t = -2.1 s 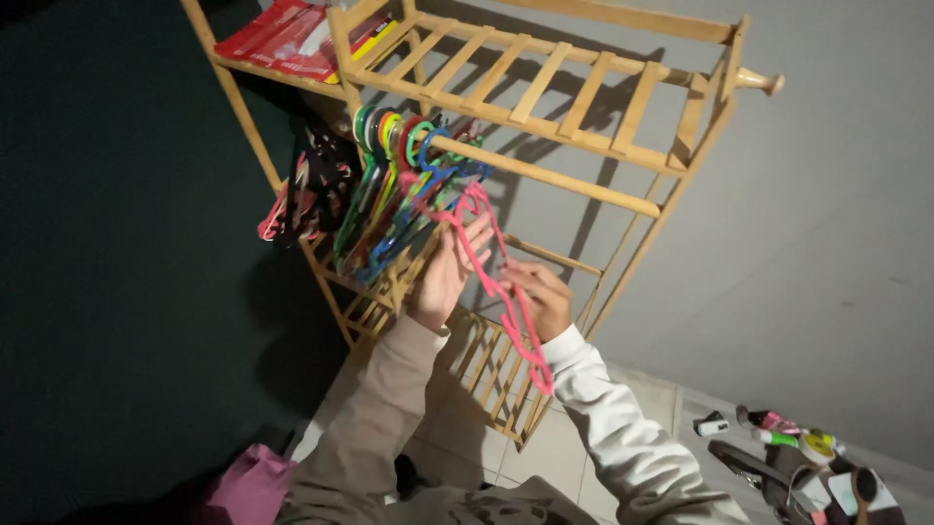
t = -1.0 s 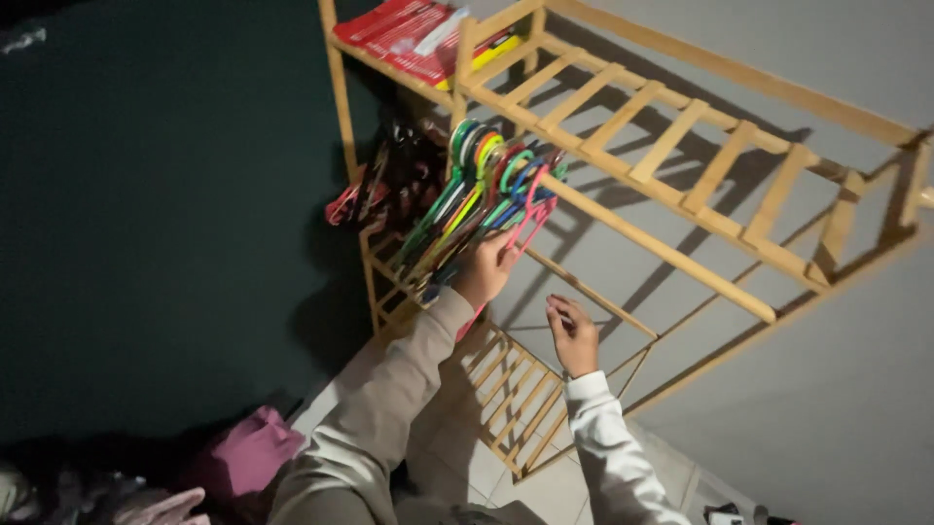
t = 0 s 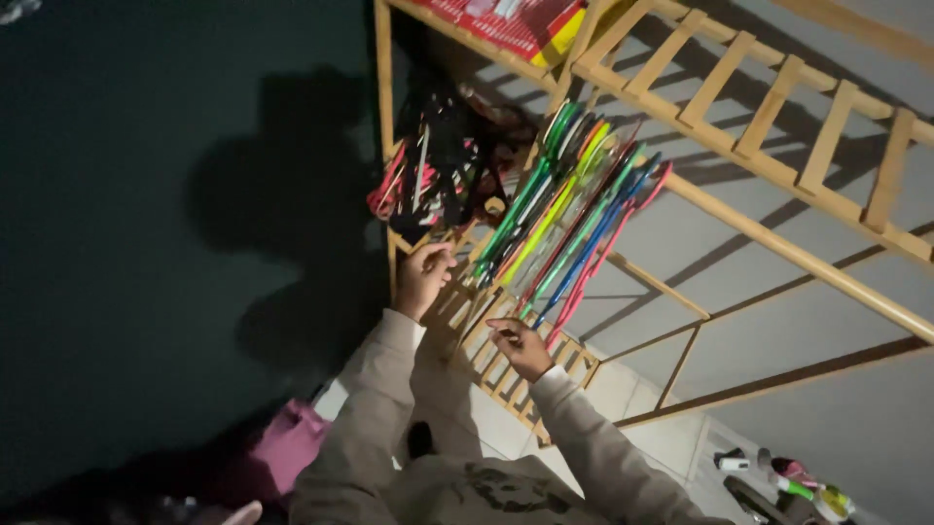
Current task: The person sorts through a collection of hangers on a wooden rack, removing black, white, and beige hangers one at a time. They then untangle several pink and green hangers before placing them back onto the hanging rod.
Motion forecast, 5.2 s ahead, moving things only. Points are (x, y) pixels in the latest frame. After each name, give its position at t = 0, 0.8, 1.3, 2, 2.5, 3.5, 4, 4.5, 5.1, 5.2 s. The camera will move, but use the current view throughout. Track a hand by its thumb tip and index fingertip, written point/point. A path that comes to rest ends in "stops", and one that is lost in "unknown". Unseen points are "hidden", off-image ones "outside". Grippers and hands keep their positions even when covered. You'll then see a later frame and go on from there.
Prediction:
black plastic hanger: hidden (456, 172) (444, 183) (423, 185) (421, 180) (370, 212) (363, 287) (436, 337) (605, 407) (630, 407)
left hand: (445, 256)/(449, 248) (460, 238)/(462, 235) (427, 267)/(428, 263) (401, 275)/(409, 268) (416, 282)/(405, 256) (360, 299)/(363, 275) (308, 351)/(323, 325) (354, 369)/(362, 351) (465, 363)/(481, 359) (485, 364)/(500, 356)
right hand: (493, 335)/(489, 324) (472, 339)/(473, 327) (469, 339)/(471, 322) (454, 248)/(448, 240) (450, 221)/(450, 211) (421, 244)/(424, 227) (443, 225)/(446, 202) (502, 269)/(517, 232) (629, 303)/(650, 270) (640, 309)/(658, 279)

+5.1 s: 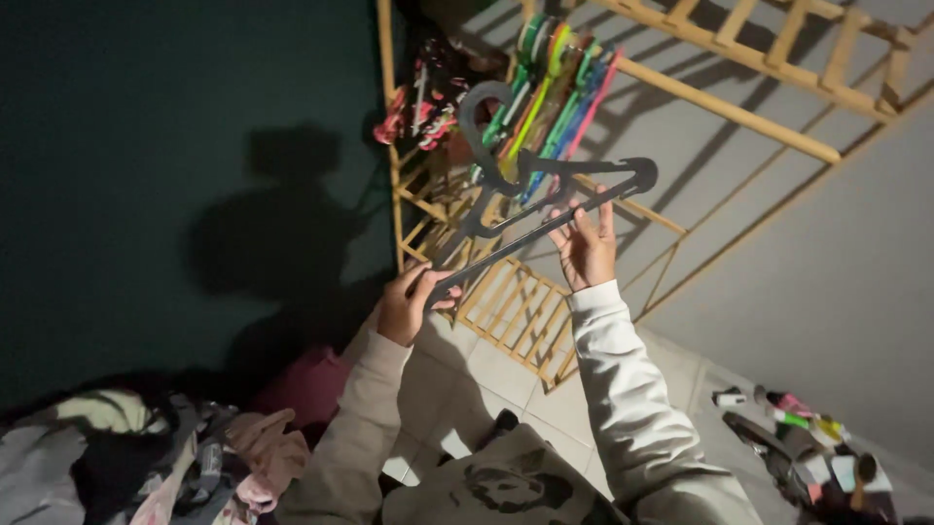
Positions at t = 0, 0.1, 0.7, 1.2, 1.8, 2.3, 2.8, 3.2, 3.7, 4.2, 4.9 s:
black plastic hanger: (522, 216) (553, 221) (638, 164) (626, 112) (591, 123) (607, 114) stops
black plastic hanger: hidden hidden hidden hidden hidden hidden (458, 80) (458, 80) (466, 86) (464, 87) (455, 109)
left hand: (432, 272)/(449, 274) (452, 275)/(467, 272) (519, 247)/(538, 237) (523, 228)/(536, 219) (480, 249)/(492, 244) (425, 246)/(437, 246) (413, 200)/(420, 200) (410, 186)/(417, 181) (403, 179)/(407, 172) (396, 177)/(401, 170) (436, 171)/(437, 163)
right hand: (581, 216)/(600, 187) (593, 224)/(609, 198) (612, 194)/(610, 188) (584, 176)/(583, 171) (539, 209)/(534, 200) (511, 246)/(505, 244) (476, 231)/(457, 233) (485, 234)/(449, 237) (478, 148)/(500, 129) (479, 145)/(498, 132) (443, 203)/(459, 175)

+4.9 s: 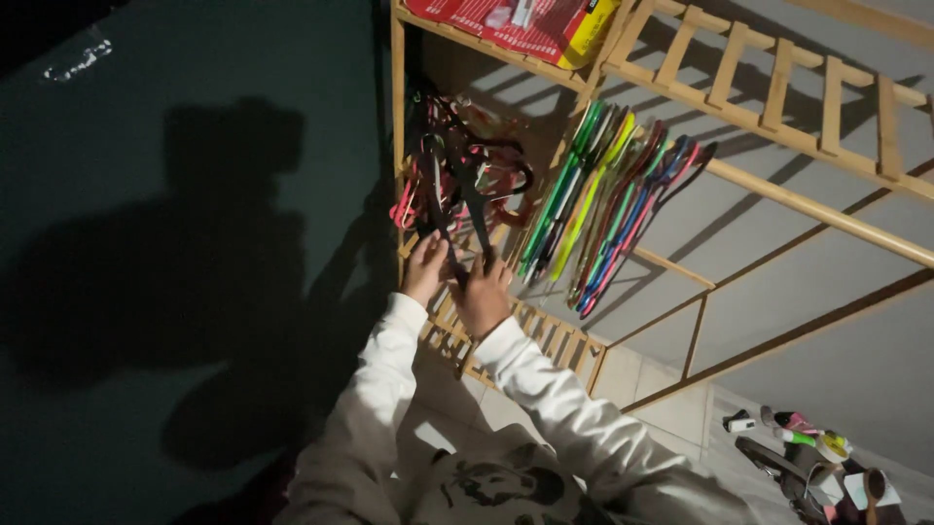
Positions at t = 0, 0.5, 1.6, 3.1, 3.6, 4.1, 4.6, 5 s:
black plastic hanger: (467, 197) (454, 235) (476, 265) (682, 317) (647, 255) (661, 247) stops
left hand: (443, 244)/(444, 232) (429, 278)/(433, 264) (435, 329)/(465, 314) (581, 329)/(594, 319) (575, 272)/(572, 276) (565, 320)/(576, 318) (457, 323)/(463, 312) (424, 276)/(422, 267)
right hand: (454, 285)/(470, 255) (466, 278)/(478, 248) (499, 261)/(495, 248) (623, 268)/(616, 252) (597, 233)/(597, 218) (593, 258)/(589, 248) (531, 334)/(523, 325) (486, 323)/(477, 309)

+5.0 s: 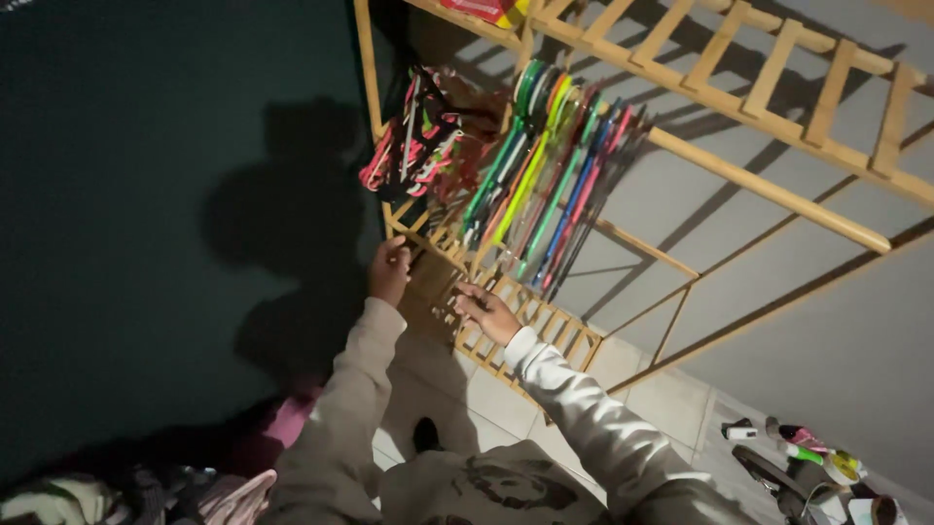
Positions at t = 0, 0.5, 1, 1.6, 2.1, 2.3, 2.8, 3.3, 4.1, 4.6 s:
black plastic hanger: (416, 134) (416, 134) (422, 160) (421, 157) (430, 148) (434, 147) (441, 130) (442, 134) (405, 200) (411, 249)
left hand: (405, 253)/(404, 244) (422, 228)/(392, 186) (415, 229)/(395, 197) (411, 224)/(412, 217) (414, 215)/(414, 208) (419, 215)/(419, 208) (437, 204)/(435, 193) (440, 210)/(443, 205) (365, 309)/(371, 299) (361, 337)/(381, 314)
right hand: (462, 299)/(456, 286) (443, 267)/(449, 245) (451, 264)/(445, 255) (453, 271)/(447, 268) (449, 278)/(441, 280) (450, 281)/(441, 283) (444, 282)/(435, 284) (443, 281)/(437, 281) (434, 245)/(421, 246) (430, 230)/(423, 213)

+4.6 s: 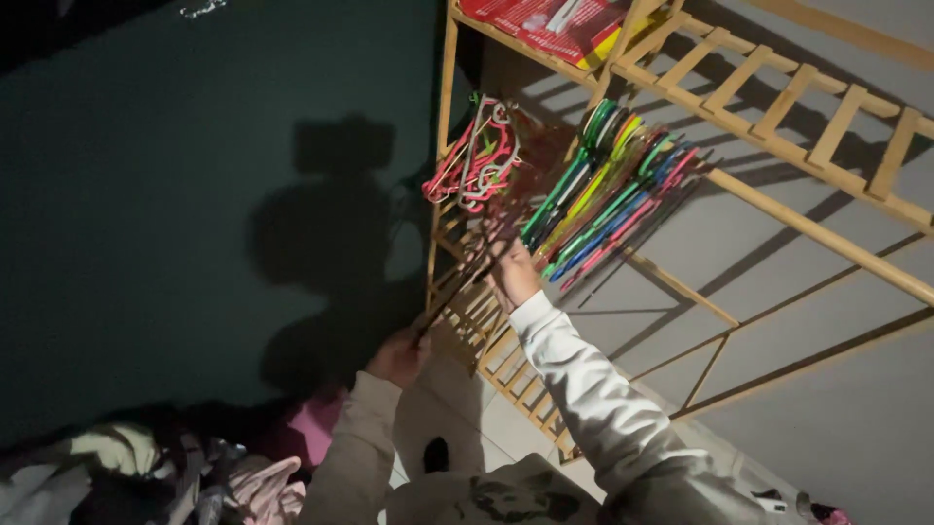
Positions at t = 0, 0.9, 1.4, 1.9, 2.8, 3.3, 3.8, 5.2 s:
black plastic hanger: (482, 255) (595, 293) (556, 375) (554, 378) (715, 320) (699, 278) (697, 257) (671, 251)
left hand: (410, 334)/(430, 316) (431, 314)/(433, 308) (460, 332)/(457, 287) (472, 340)/(456, 291) (608, 349)/(615, 315) (620, 309)/(625, 273) (617, 303)/(621, 288) (473, 257)/(473, 247)
right hand: (495, 243)/(490, 226) (547, 301)/(549, 293) (519, 319)/(509, 303) (523, 314)/(525, 282) (667, 295)/(660, 288) (651, 256)/(650, 246) (624, 269)/(622, 252) (498, 308)/(495, 290)

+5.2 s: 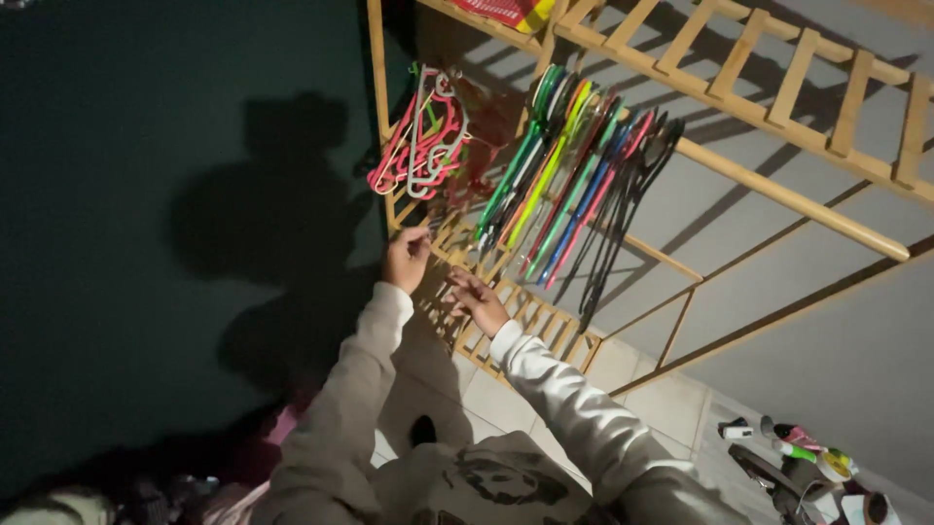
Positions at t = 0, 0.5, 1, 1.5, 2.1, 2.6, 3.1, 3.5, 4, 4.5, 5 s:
white plastic hanger: (430, 134) (430, 134) (430, 134) (428, 141) (388, 152) (334, 195) (355, 231) (444, 252) (549, 294) (616, 306) (626, 255)
left hand: (427, 241)/(425, 231) (437, 219)/(431, 201) (436, 214)/(430, 207) (433, 219)/(427, 219) (365, 250)/(369, 250) (299, 283)/(317, 296) (304, 333)/(330, 341) (371, 340)/(390, 344) (465, 369)/(484, 360) (547, 366)/(555, 340) (594, 305)/(590, 275)
right hand: (460, 290)/(455, 271) (456, 283)/(455, 266) (459, 269)/(455, 259) (456, 268)/(450, 260) (434, 268)/(426, 263) (410, 231)/(403, 218) (420, 228)/(404, 211) (479, 237)/(463, 236) (564, 267)/(552, 253) (621, 269)/(605, 259) (624, 221)/(611, 218)

